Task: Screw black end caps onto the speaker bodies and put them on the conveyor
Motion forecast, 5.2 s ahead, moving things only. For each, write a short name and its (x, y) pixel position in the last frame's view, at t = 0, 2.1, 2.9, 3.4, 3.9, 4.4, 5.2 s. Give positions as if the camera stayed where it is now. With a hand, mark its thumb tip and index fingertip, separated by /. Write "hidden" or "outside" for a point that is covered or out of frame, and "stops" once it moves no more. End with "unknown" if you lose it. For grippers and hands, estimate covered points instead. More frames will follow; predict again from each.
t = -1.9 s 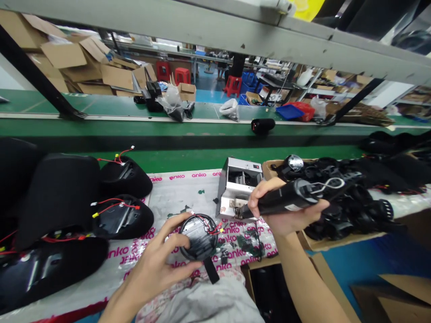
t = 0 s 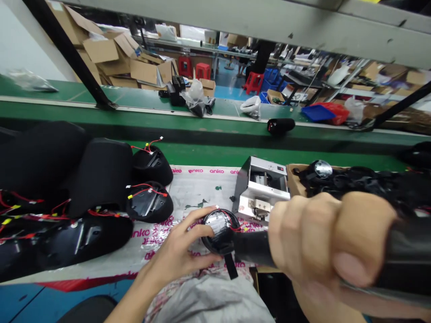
black electric screwdriver: (350, 256) (308, 247) (282, 227) stops
black speaker with end cap and strap: (219, 232) (207, 137) (197, 141) stops
black speaker body with wires: (150, 203) (150, 203) (150, 203) (151, 203) (175, 215) (216, 235) (221, 242)
black end cap with strap: (321, 171) (321, 171) (321, 171) (292, 206) (247, 259) (232, 241) (248, 224)
left hand: (216, 251)/(213, 239) (220, 145)/(196, 133) unknown
right hand: (393, 246)/(337, 278) (324, 217)/(294, 227) (295, 188)/(297, 186) unknown

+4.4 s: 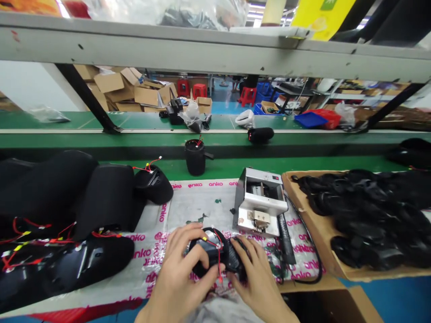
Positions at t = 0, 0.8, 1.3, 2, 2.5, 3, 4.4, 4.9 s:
black speaker body with wires: (210, 250) (212, 254) (209, 251) (208, 251) (208, 251) (202, 256) (213, 262) (211, 255)
black end cap with strap: (236, 257) (246, 238) (241, 238) (240, 238) (241, 233) (237, 239) (220, 260) (211, 252)
left hand: (210, 258)/(205, 267) (226, 245)/(226, 244) (220, 241)/(226, 246) (220, 241)/(223, 241) (223, 241)/(229, 247) (216, 260)/(220, 261) (199, 252)/(206, 239) (195, 244)/(204, 224)
right hand: (235, 274)/(233, 240) (257, 242)/(236, 215) (250, 250)/(235, 213) (246, 243)/(236, 214) (252, 242)/(237, 217) (248, 246)/(231, 221) (196, 281)/(225, 229) (230, 255)/(225, 224)

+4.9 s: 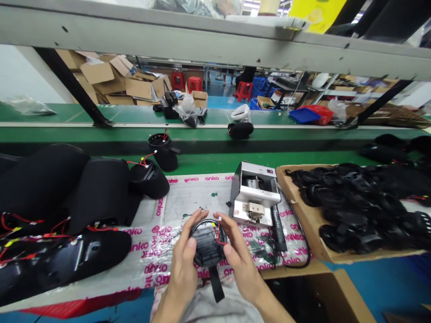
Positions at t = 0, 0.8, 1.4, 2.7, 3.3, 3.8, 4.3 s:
black electric screwdriver: (278, 229) (278, 229) (278, 229) (372, 240) (307, 205) (304, 204) (324, 234)
left hand: (193, 236)/(201, 217) (186, 236)/(193, 231) (201, 216)/(213, 219) (209, 215)/(224, 230) (209, 215)/(224, 229) (208, 211)/(224, 228) (208, 216)/(225, 229)
right hand: (226, 245)/(222, 216) (221, 249)/(222, 227) (222, 244)/(220, 225) outside/(355, 242) (365, 200)/(281, 202) (337, 215)/(266, 205) outside/(364, 244)

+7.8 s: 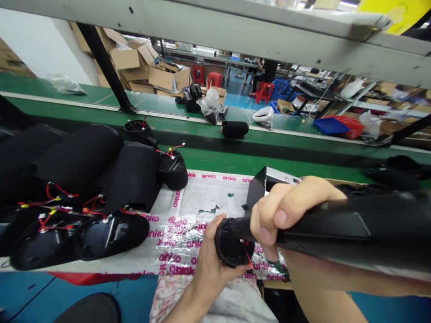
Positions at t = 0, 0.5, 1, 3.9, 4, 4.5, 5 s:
black electric screwdriver: (330, 231) (334, 225) (339, 219) outside (391, 230) (357, 223) (372, 272)
left hand: (252, 266)/(220, 218) (251, 263)/(219, 218) (246, 256)/(217, 217) (217, 255)/(228, 247) (217, 252)/(226, 248) (225, 258)/(223, 253) (230, 263)/(225, 248)

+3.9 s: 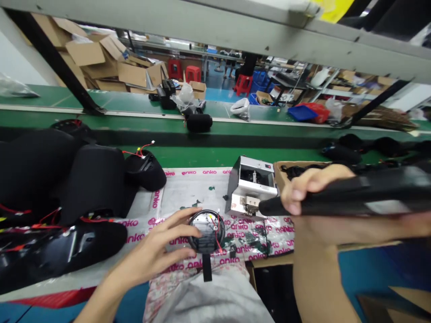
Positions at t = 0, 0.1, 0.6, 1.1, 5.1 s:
black electric screwdriver: (347, 196) (325, 196) (301, 194) (277, 233) (277, 216)
black speaker body with wires: (205, 233) (206, 233) (209, 234) (211, 233) (193, 142)
black end cap with strap: (205, 231) (206, 231) (209, 232) (210, 230) (193, 131)
left hand: (192, 246)/(202, 237) (192, 244)/(200, 238) (202, 248)/(198, 244) (206, 252)/(199, 238) unknown
right hand: outside/(305, 187) (428, 222)/(290, 188) (382, 191)/(287, 185) (281, 221)/(242, 240) (269, 207)/(265, 204)

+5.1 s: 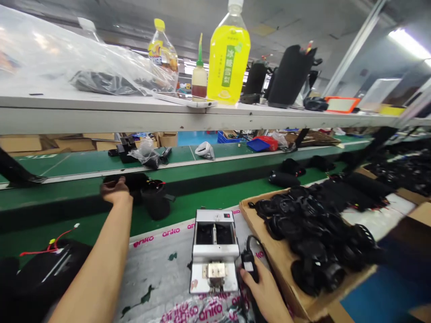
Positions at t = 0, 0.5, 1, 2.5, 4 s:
black electric screwdriver: (251, 278) (248, 297) stops
black end cap with strap: hidden hidden (297, 267) outside outside
right hand: (242, 265)/(241, 259) (270, 238)/(272, 232) (294, 264)/(304, 266) outside/(204, 306) outside

